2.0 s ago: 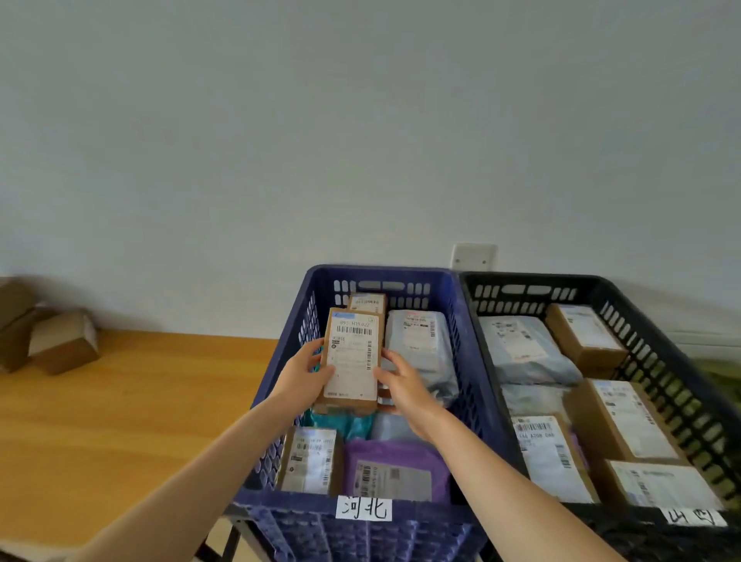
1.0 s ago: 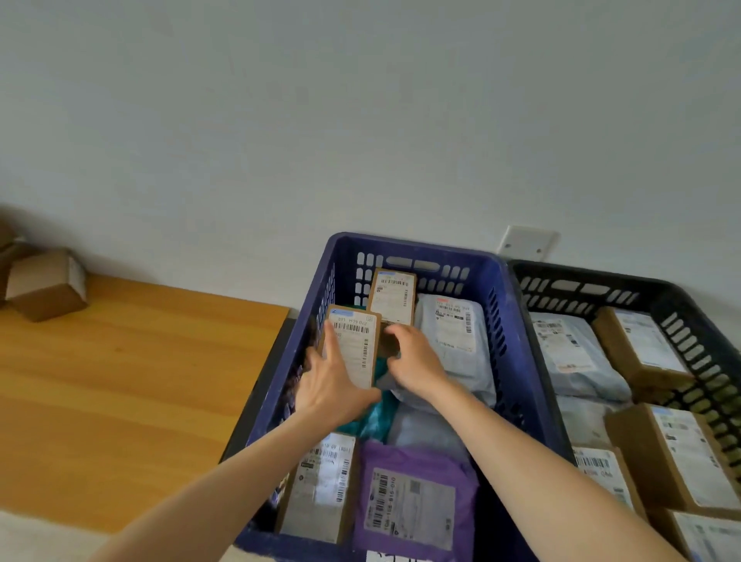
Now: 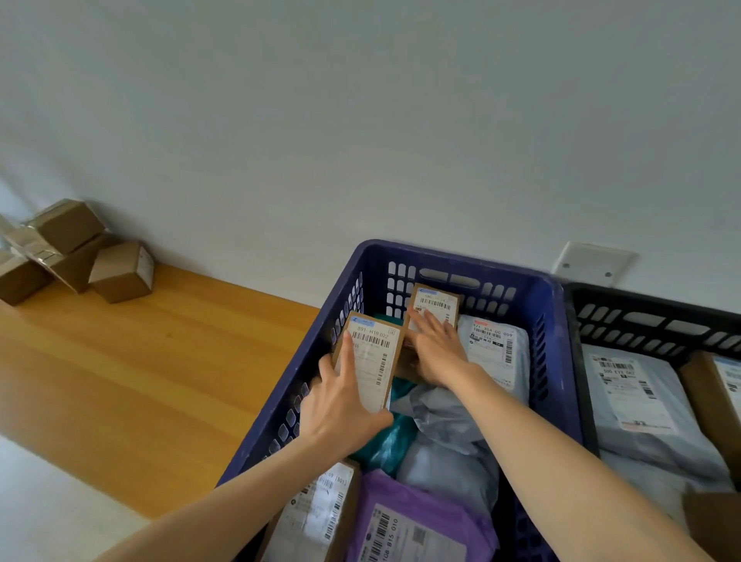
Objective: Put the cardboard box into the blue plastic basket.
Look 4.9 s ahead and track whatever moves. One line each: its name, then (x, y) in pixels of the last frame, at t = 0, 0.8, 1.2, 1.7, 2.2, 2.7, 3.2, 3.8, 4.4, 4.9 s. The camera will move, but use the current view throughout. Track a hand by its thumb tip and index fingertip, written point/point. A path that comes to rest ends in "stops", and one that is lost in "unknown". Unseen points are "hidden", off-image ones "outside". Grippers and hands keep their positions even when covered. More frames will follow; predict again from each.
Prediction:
cardboard box with white and blue label: (368, 363) (373, 346) (366, 347) (373, 318) (379, 315) (360, 328) stops
left hand: (392, 410)/(345, 324) (396, 380)/(361, 323) (344, 404)/(383, 348) (368, 353)/(389, 320) (364, 352)/(388, 311) (301, 301)/(322, 255) (68, 340)/(71, 302) outside (34, 297)/(41, 299) (78, 277)/(84, 274)
right hand: (422, 358)/(396, 318) (429, 361)/(410, 312) (433, 365)/(400, 316) (434, 365)/(404, 321) (408, 361)/(409, 314) (357, 304)/(365, 269) (146, 324)/(176, 294) (78, 312)/(105, 297) (111, 284)/(130, 281) (134, 264)/(145, 266)

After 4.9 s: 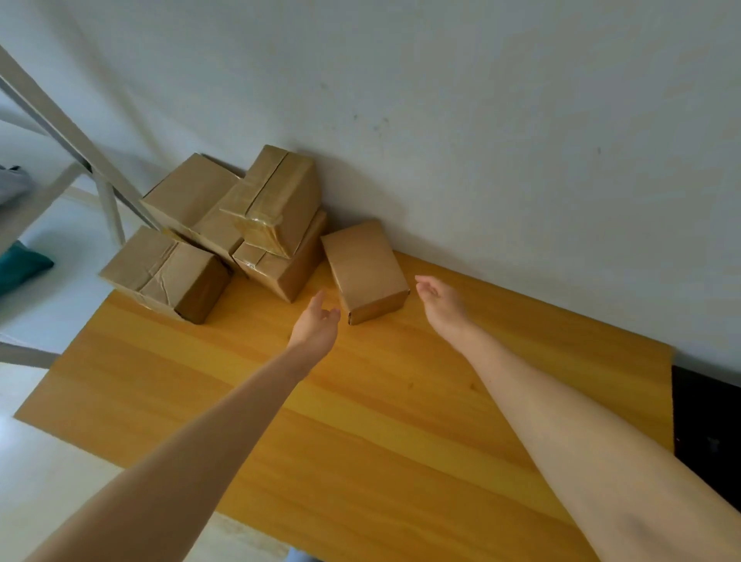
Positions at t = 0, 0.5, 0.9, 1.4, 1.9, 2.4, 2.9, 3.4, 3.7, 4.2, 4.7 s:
smooth cardboard box with white and blue label: (366, 270) (360, 270) (370, 270) (399, 334) (397, 489) (398, 560) outside outside outside (339, 541) outside
left hand: (337, 305)/(321, 287) (347, 290)/(337, 276) (385, 286)/(347, 289) (433, 370)/(364, 339) outside/(346, 413) outside/(345, 426) outside/(327, 480) outside/(280, 496) outside/(237, 448) outside/(226, 443) outside/(229, 464)
right hand: (420, 283)/(415, 276) (397, 279)/(403, 275) (411, 288)/(398, 286) (440, 383)/(431, 357) (419, 551)/(473, 465) outside/(517, 516) outside outside outside outside outside

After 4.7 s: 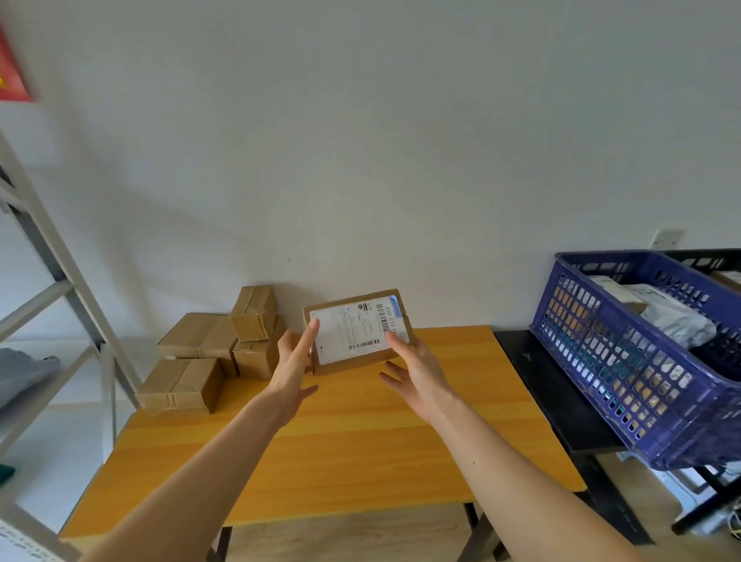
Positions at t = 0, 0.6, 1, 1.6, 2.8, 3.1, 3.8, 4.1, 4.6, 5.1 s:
smooth cardboard box with white and blue label: (358, 330) (365, 324) (352, 332) (464, 379) outside outside outside outside outside outside
left hand: (319, 320)/(300, 323) (344, 332)/(333, 326) (341, 341)/(333, 320) (443, 382)/(437, 355) outside outside outside outside/(728, 311) outside/(714, 344) outside/(713, 348)
right hand: (382, 335)/(386, 331) (370, 333)/(383, 313) (370, 340)/(380, 315) (480, 387)/(490, 363) outside outside outside outside outside/(734, 328) outside/(730, 336)

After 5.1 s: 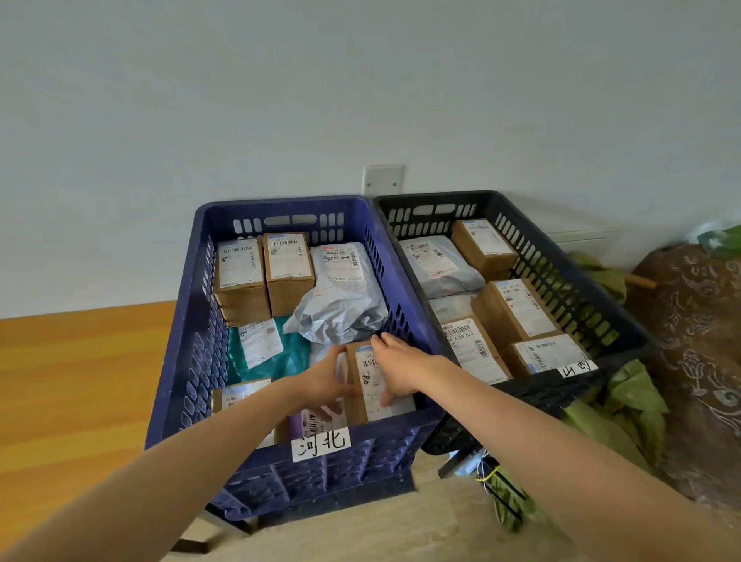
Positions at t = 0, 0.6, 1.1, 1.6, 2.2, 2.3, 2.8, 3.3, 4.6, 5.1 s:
smooth cardboard box with white and blue label: (377, 382) (378, 361) stops
left hand: (362, 388)/(350, 346) (304, 341)/(291, 309) outside outside outside outside outside outside outside outside
right hand: (381, 400)/(376, 327) (316, 333)/(320, 290) (65, 312)/(88, 280) outside outside outside outside outside outside outside

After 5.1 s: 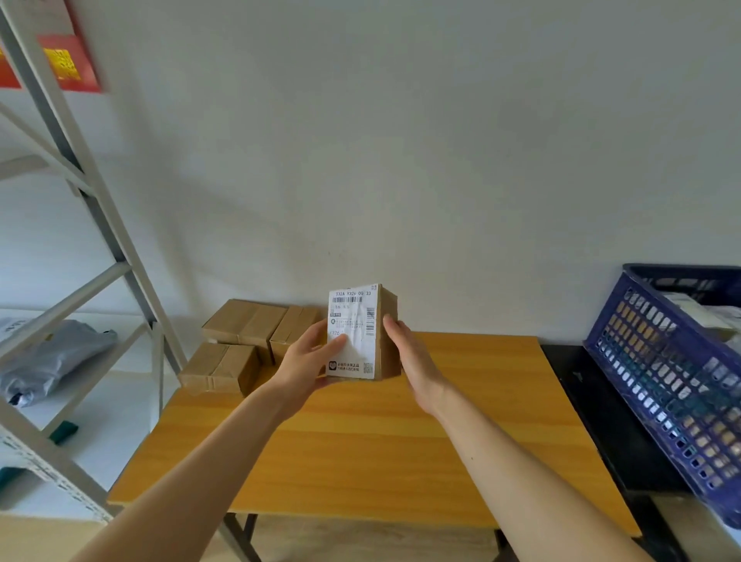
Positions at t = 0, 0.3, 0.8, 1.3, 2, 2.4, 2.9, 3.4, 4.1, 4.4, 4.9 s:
taped cardboard box with wrinkled white label: (362, 331) (339, 338) (319, 356) (440, 413) outside outside outside outside outside outside outside
left hand: (345, 339)/(345, 322) (323, 345)/(320, 322) (302, 367)/(301, 334) (420, 422)/(422, 379) outside outside outside outside outside outside outside
right hand: (378, 318)/(372, 318) (349, 350)/(360, 315) (334, 373)/(346, 332) (465, 422)/(476, 390) outside outside outside outside outside outside outside

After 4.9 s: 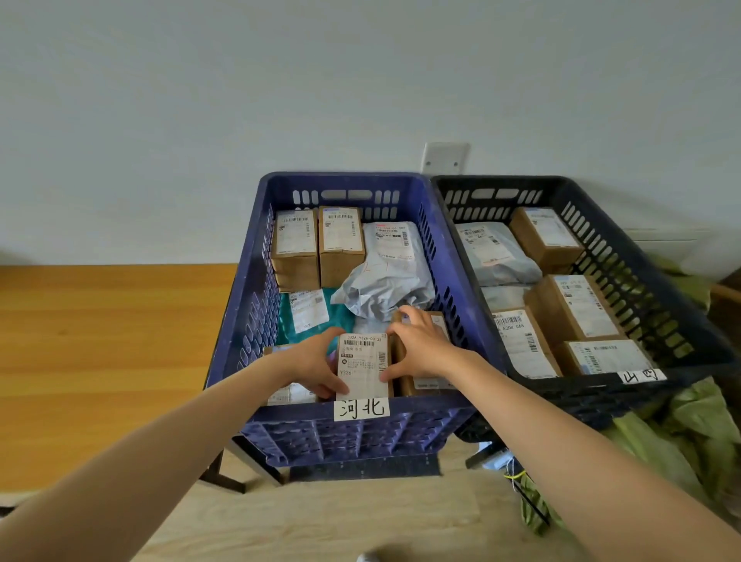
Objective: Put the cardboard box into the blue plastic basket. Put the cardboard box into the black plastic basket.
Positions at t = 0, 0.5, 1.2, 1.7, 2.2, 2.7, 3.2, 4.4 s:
left hand: (342, 391)/(348, 334) (348, 392)/(347, 328) (177, 276)/(170, 234) outside outside outside outside outside
right hand: (378, 375)/(386, 327) (382, 377)/(382, 320) (220, 266)/(221, 241) outside outside outside outside outside

